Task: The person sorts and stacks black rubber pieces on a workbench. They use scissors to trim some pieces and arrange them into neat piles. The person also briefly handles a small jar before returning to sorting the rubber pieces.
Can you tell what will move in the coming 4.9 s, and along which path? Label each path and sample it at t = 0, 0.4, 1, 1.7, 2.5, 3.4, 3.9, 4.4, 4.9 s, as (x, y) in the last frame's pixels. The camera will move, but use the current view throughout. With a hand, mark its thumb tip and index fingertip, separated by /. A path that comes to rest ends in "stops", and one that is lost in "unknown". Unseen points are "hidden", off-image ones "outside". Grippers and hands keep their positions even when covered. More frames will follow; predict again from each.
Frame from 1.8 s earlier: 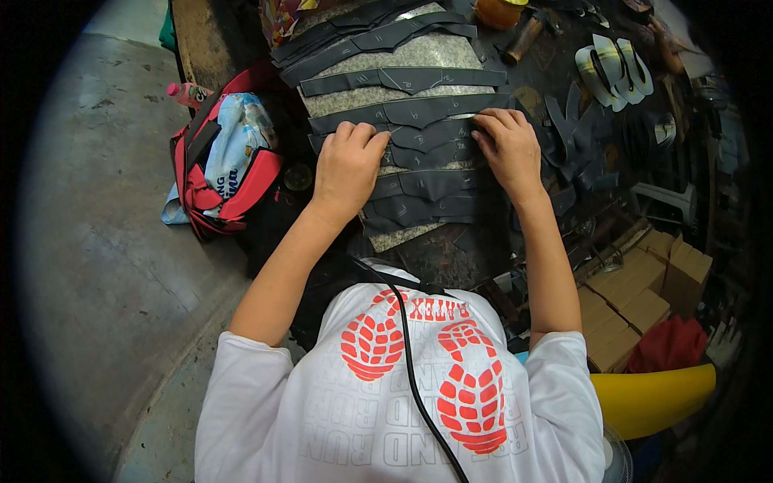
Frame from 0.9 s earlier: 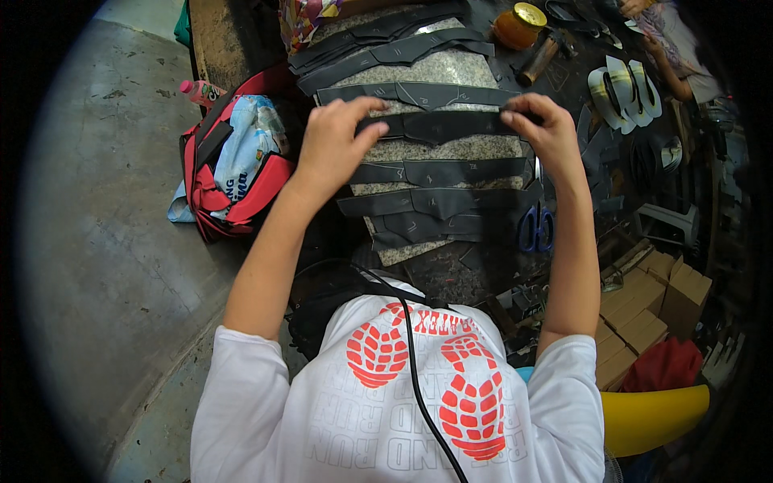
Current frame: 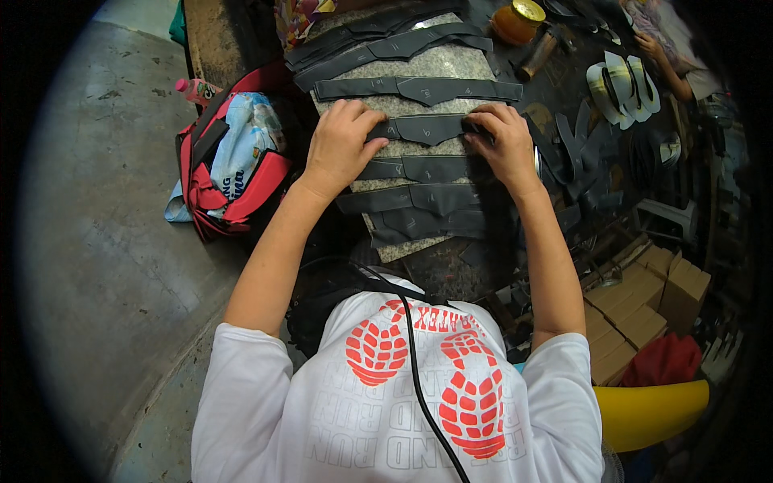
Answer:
black rubber strip: hidden hidden hidden hidden (548, 152) (486, 165) (467, 182) (438, 130) (441, 130)
left hand: (384, 143)/(382, 122) (378, 137)/(378, 116) (365, 144)/(370, 131) (385, 189)/(391, 177) (378, 165)/(382, 153) (457, 219)/(460, 183) (417, 200)/(415, 199) (370, 123)/(367, 107) (390, 149)/(413, 135)
right hand: (469, 135)/(471, 119) (477, 115)/(476, 107) (496, 131)/(490, 113) (482, 196)/(480, 184) (542, 182)/(546, 173) (495, 179)/(497, 168) (509, 150)/(512, 147) (506, 120)/(522, 107) (473, 149)/(466, 134)

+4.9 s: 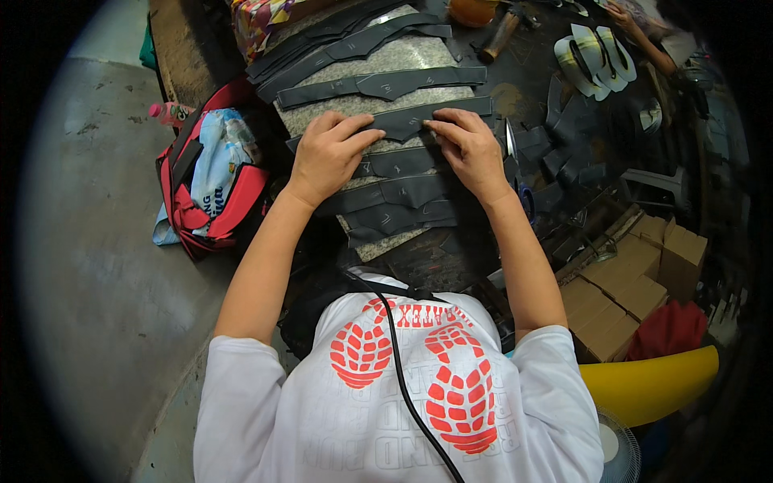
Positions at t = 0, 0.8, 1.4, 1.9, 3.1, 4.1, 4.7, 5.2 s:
black rubber strip: hidden (568, 114) (420, 144) (422, 192) (386, 78) stops
left hand: (359, 148)/(379, 132) (362, 149)/(382, 130) (413, 161)/(418, 140) (408, 184)/(421, 164) (359, 79)/(358, 70) (354, 97)/(359, 78) (355, 144)/(356, 130) (359, 130)/(358, 116)
right hand: (442, 138)/(433, 123) (558, 118)/(570, 120) (503, 143)/(499, 134) (444, 190)/(449, 152) (413, 77)/(407, 67) (419, 94)/(413, 79) (523, 132)/(538, 127) (566, 129)/(569, 121)

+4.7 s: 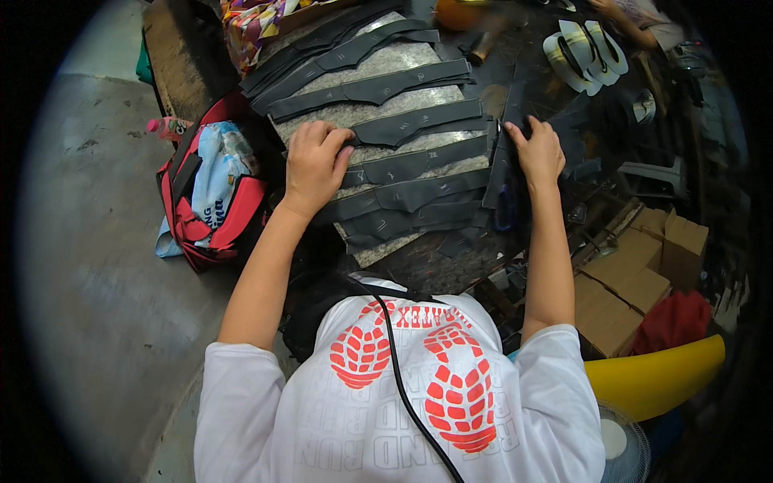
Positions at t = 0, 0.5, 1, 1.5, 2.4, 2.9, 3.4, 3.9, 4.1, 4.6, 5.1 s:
black rubber strip: (546, 130) (539, 131) (438, 184) (435, 218) (419, 181) (415, 181) (397, 189) (403, 189) stops
black rubber strip: hidden hidden hidden hidden (553, 131) (551, 124) (434, 205) (435, 166) (448, 159) (444, 158) (392, 150)
left hand: (349, 149)/(349, 135) (351, 135)/(350, 121) (403, 205)/(400, 181) (378, 239)/(380, 218) (375, 207)/(377, 190) (384, 185)/(384, 167) (390, 173)/(402, 164) (396, 165)/(391, 159) (399, 160)/(399, 159) (438, 202)/(438, 166) (359, 158)/(365, 138)
right hand: (516, 128)/(531, 122) (556, 122)/(560, 115) (480, 168)/(479, 155) (472, 219)/(473, 217) (536, 139)/(537, 115) (551, 117)/(549, 96) (426, 190)/(429, 181) (450, 157)/(460, 174) (463, 160)/(469, 181) (455, 128)/(463, 141) (408, 149)/(421, 126)

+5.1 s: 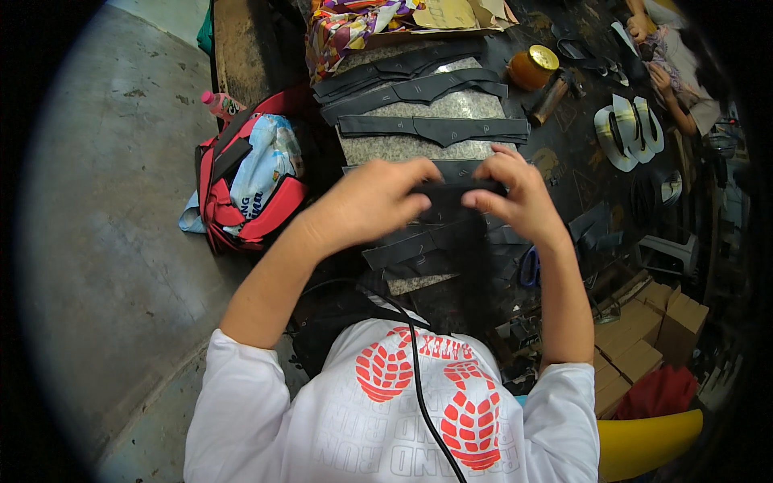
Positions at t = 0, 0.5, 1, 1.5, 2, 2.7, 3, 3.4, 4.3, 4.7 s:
black rubber strip: (451, 198) (421, 85) (423, 92) stops
left hand: (419, 198)/(427, 180) (383, 91)/(378, 78) (388, 104)/(388, 83) (398, 133)/(403, 122) (396, 120)/(395, 112) (412, 136)/(413, 123) (428, 130)/(428, 122) (423, 116)/(420, 109) (425, 133)/(425, 122) (422, 134)/(425, 121)
right hand: (464, 200)/(479, 181) (454, 73)/(455, 59) (460, 94)/(454, 69) (486, 137)/(486, 126) (488, 130)/(487, 120) (490, 205)/(488, 195) (497, 248)/(495, 236) (491, 271)/(499, 253) (494, 263)/(501, 252) (566, 251)/(589, 250)

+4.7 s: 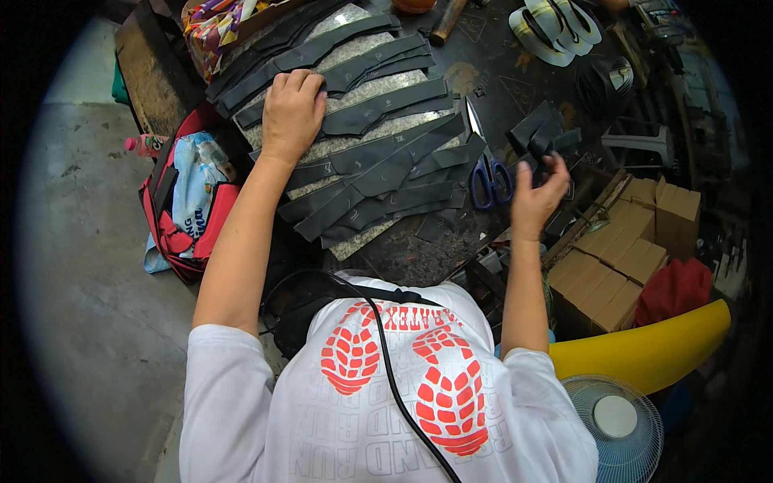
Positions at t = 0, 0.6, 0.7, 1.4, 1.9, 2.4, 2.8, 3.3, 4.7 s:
black rubber strip: (541, 150) (571, 143) (575, 138) (430, 252) (449, 248) (436, 240) stops
black rubber strip: hidden hidden hidden (536, 151) (536, 151) (535, 151) (507, 159) (454, 201) (378, 176)
left hand: (322, 93)/(320, 80) (320, 90)/(321, 81) (316, 91)/(320, 82) (415, 252)/(417, 237) (394, 254)/(399, 233) (386, 250)/(390, 229) (408, 211)/(409, 191) (424, 211)/(427, 202) (345, 187)/(344, 164)
right hand: (519, 162)/(545, 153) (577, 131)/(580, 125) (590, 133)/(595, 122) (484, 206)/(489, 195) (496, 214)/(512, 204) (528, 166)/(536, 173) (517, 165)/(531, 152) (483, 174)/(501, 157) (500, 162)/(498, 145)

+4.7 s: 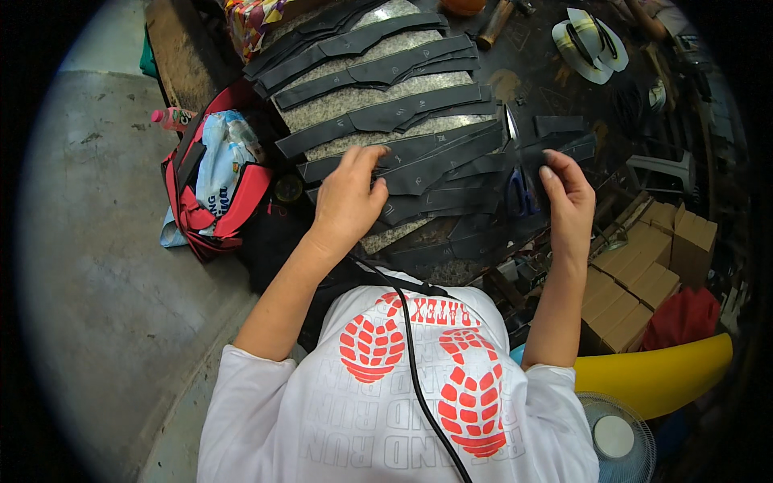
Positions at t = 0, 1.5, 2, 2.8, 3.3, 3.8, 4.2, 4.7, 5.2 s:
black rubber strip: (380, 71) (380, 71) (380, 71) (380, 71) (390, 59) (390, 64) (382, 68) stops
black rubber strip: (540, 155) (371, 176) (415, 197) (397, 189) (386, 183) (389, 185) (423, 184) (421, 204) (433, 211)
left hand: (381, 181)/(382, 158) (357, 166)/(368, 150) (384, 199)/(394, 186) (385, 174)/(392, 159) (370, 69)/(367, 64) (363, 83)/(368, 71) (408, 192)/(416, 173) (411, 211)/(407, 197) (426, 216)/(427, 207)
right hand: (537, 173)/(536, 156) (408, 216)/(404, 191) (434, 197)/(443, 183) (411, 206)/(414, 201) (410, 204)/(416, 199) (411, 202)/(415, 196) (430, 199)/(431, 193) (433, 212)/(437, 203) (453, 203)/(458, 198)

